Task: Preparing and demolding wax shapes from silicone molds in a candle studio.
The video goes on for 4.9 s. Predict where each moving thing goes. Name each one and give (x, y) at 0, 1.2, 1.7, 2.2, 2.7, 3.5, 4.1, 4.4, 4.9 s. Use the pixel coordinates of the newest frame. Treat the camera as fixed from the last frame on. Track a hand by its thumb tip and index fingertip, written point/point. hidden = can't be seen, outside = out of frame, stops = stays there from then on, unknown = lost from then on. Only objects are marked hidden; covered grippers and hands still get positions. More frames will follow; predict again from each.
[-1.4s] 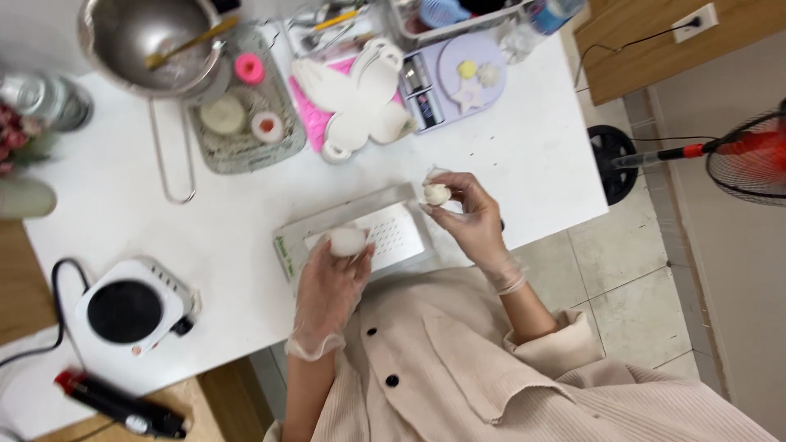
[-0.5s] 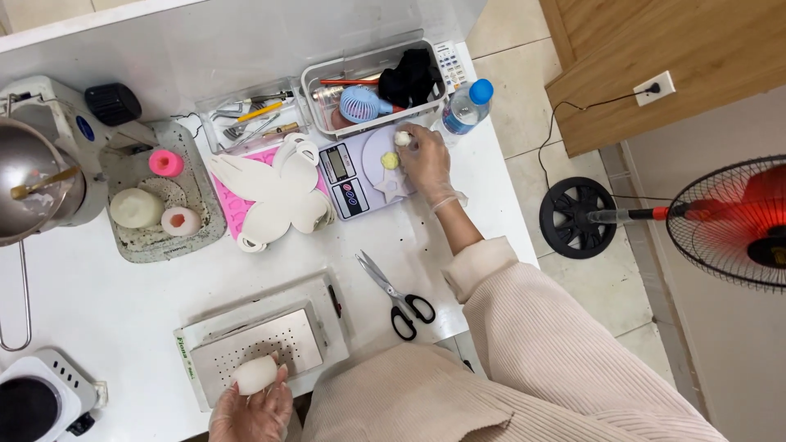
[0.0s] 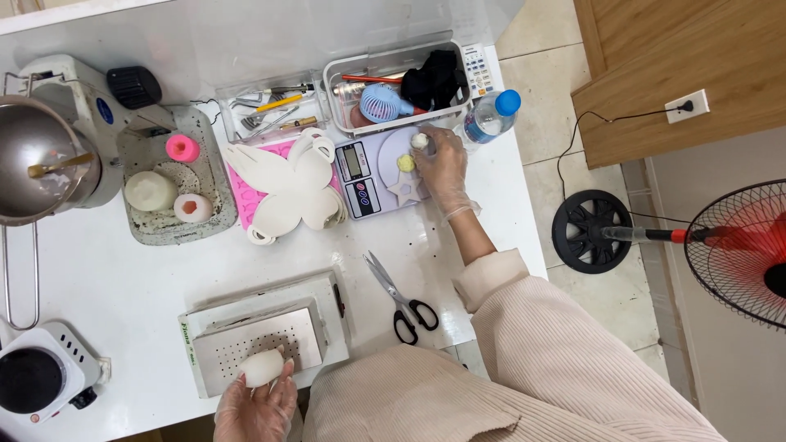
small white wax flower: (420, 141) (437, 137) stops
small translucent silicone mold: (262, 367) (232, 348) (242, 371) (244, 387) (250, 392) (258, 378) (237, 290) (236, 277) (236, 261)
left hand: (243, 378)/(255, 362) (157, 384)/(208, 347) (52, 389)/(116, 357) outside outside outside (10, 283)/(27, 267) (75, 310)/(84, 296) (153, 220)/(117, 176)
right hand: (414, 153)/(422, 131) (226, 377)/(221, 331) (233, 372)/(229, 350) (228, 397)/(227, 372) (230, 399)/(234, 370) (236, 402)/(249, 349) (221, 307)/(222, 268) (226, 262)/(211, 227) (236, 265)/(224, 218)

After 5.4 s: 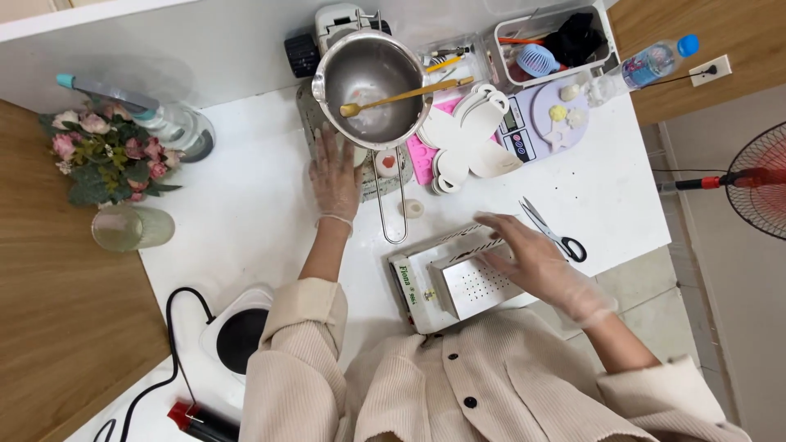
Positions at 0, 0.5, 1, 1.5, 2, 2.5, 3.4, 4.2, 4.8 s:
large round cream silicone mold with wax: (354, 150) (348, 158) (394, 236) (592, 321) (650, 291) (653, 287) (648, 282) (672, 239) (739, 221)
left hand: (361, 171)/(347, 133) (360, 178)/(337, 135) (410, 249)/(378, 207) (643, 377)/(581, 285) (655, 286)/(616, 248) (658, 283)/(617, 248) (631, 272)/(590, 222) (688, 230)/(649, 182) (760, 213)/(716, 167)
right hand: (481, 261)/(473, 219) (528, 276)/(530, 234) (532, 274)/(520, 249) (593, 292)/(560, 279) (674, 276)/(629, 258) (680, 269)/(630, 254) (670, 257)/(632, 221) (696, 200)/(635, 189) (763, 177)/(688, 170)

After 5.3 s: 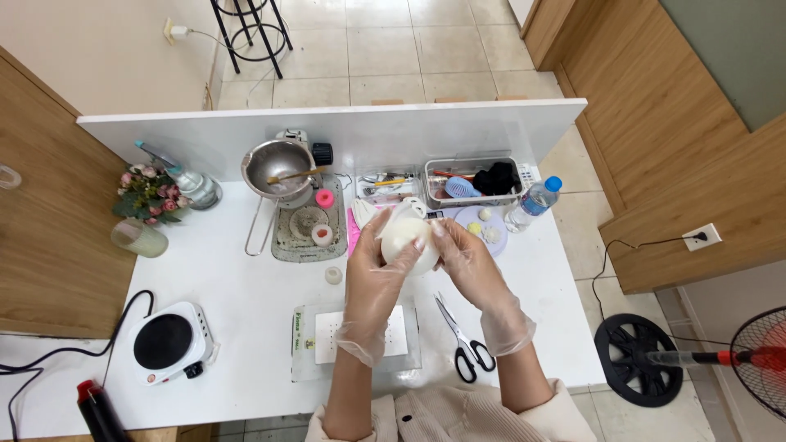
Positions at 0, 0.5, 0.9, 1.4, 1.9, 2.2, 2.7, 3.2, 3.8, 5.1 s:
large round cream silicone mold with wax: (409, 244) (392, 270) (383, 270) (381, 273) (375, 276) (366, 271) (363, 278) (362, 280) (358, 276) (355, 278)
left hand: (417, 242)/(392, 209) (405, 271)/(386, 238) (391, 266)/(384, 253) (386, 271)/(383, 258) (376, 272)/(376, 257) (369, 267)/(367, 254) (363, 272)/(365, 259) (362, 275)/(364, 260) (355, 279)/(341, 237) (356, 276)/(351, 246)
right hand: (439, 223)/(423, 231) (404, 240)/(398, 247) (406, 249)/(400, 257) (407, 260)/(395, 265) (407, 258)/(396, 258) (391, 259)/(388, 262) (391, 264)/(379, 267) (398, 268)/(382, 270) (397, 265)/(389, 275) (393, 268)/(370, 270)

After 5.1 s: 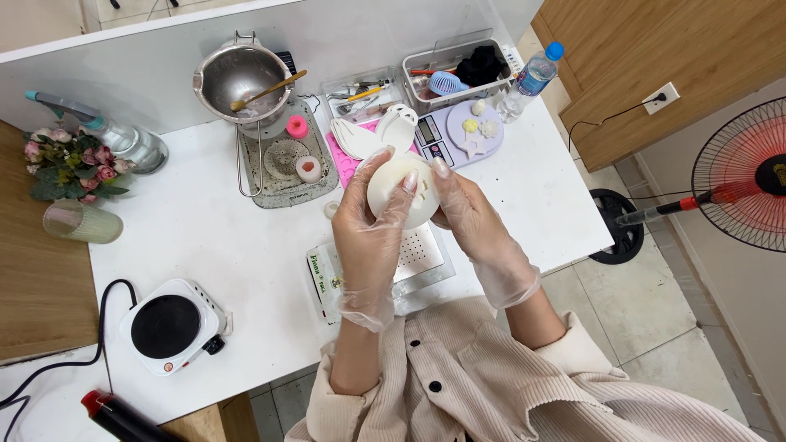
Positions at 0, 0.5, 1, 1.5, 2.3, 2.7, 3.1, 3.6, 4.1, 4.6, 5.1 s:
large round cream silicone mold with wax: (403, 190) (412, 203) (410, 188) (409, 190) (419, 207) (417, 204) (414, 186) (428, 205) (419, 209) (416, 213) (421, 221)
left hand: (411, 183)/(390, 154) (411, 183)/(376, 148) (414, 184)/(405, 170) (412, 184)/(403, 169) (424, 197)/(414, 181) (418, 193)/(415, 182) (410, 185)/(397, 164) (426, 198)/(420, 170) (397, 184)/(404, 190) (391, 187)/(403, 191) (412, 214)/(394, 173)
right hand: (446, 166)/(408, 182) (429, 162)/(404, 177) (448, 158)/(419, 184) (453, 157)/(426, 193) (444, 169)/(421, 188) (444, 165)/(419, 190) (460, 159)/(432, 179) (456, 163)/(431, 183) (442, 172)/(427, 193) (439, 176)/(423, 196) (428, 186)/(427, 202)

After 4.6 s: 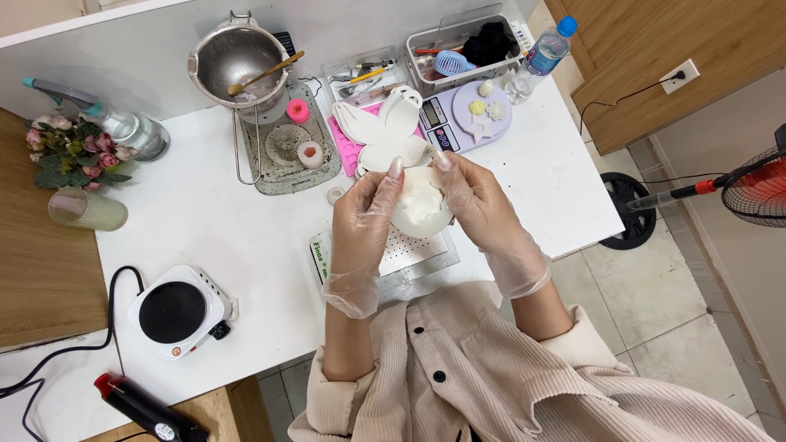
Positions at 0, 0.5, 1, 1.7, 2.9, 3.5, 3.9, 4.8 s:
large round cream silicone mold with wax: (420, 201) (425, 210) (418, 236) (407, 233) (421, 208) (427, 213) (428, 220) (427, 222)
left hand: (394, 174)/(406, 178) (415, 204)/(397, 160) (398, 240)/(398, 211) (411, 236)/(400, 225) (432, 207)/(413, 210) (430, 221)/(406, 201) (417, 231)/(407, 202) (422, 234)/(412, 210)
right hand: (445, 163)/(428, 183) (433, 174)/(432, 190) (410, 201)/(417, 215) (422, 203)/(419, 192) (442, 208)/(428, 184) (445, 213)/(438, 198) (444, 217)/(438, 204) (444, 221)/(437, 207)

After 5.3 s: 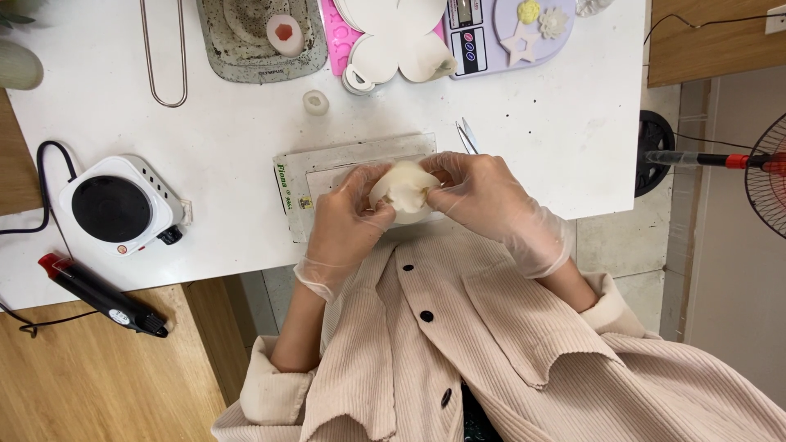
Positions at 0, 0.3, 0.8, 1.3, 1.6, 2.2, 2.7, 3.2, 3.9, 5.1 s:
large round cream silicone mold with wax: (404, 188) (405, 193) (405, 193) (406, 190) (407, 187) (407, 189) (409, 187) (412, 184) (419, 180) (419, 170)
left hand: (389, 205)/(386, 168) (383, 203)/(386, 170) (378, 195)/(386, 169) (376, 186)/(386, 166) (376, 183)/(387, 164) (381, 182)/(388, 163) (384, 184)/(391, 171) (385, 172)/(391, 165) (387, 163)/(395, 160) (381, 167)/(392, 159)
right hand: (432, 196)/(427, 167) (434, 196)/(423, 172) (434, 187)/(422, 166) (434, 179)/(425, 158) (434, 178)/(425, 156) (437, 177)/(426, 152) (438, 175)/(428, 153) (437, 167)/(427, 154) (444, 160)/(428, 154) (448, 161)/(433, 143)

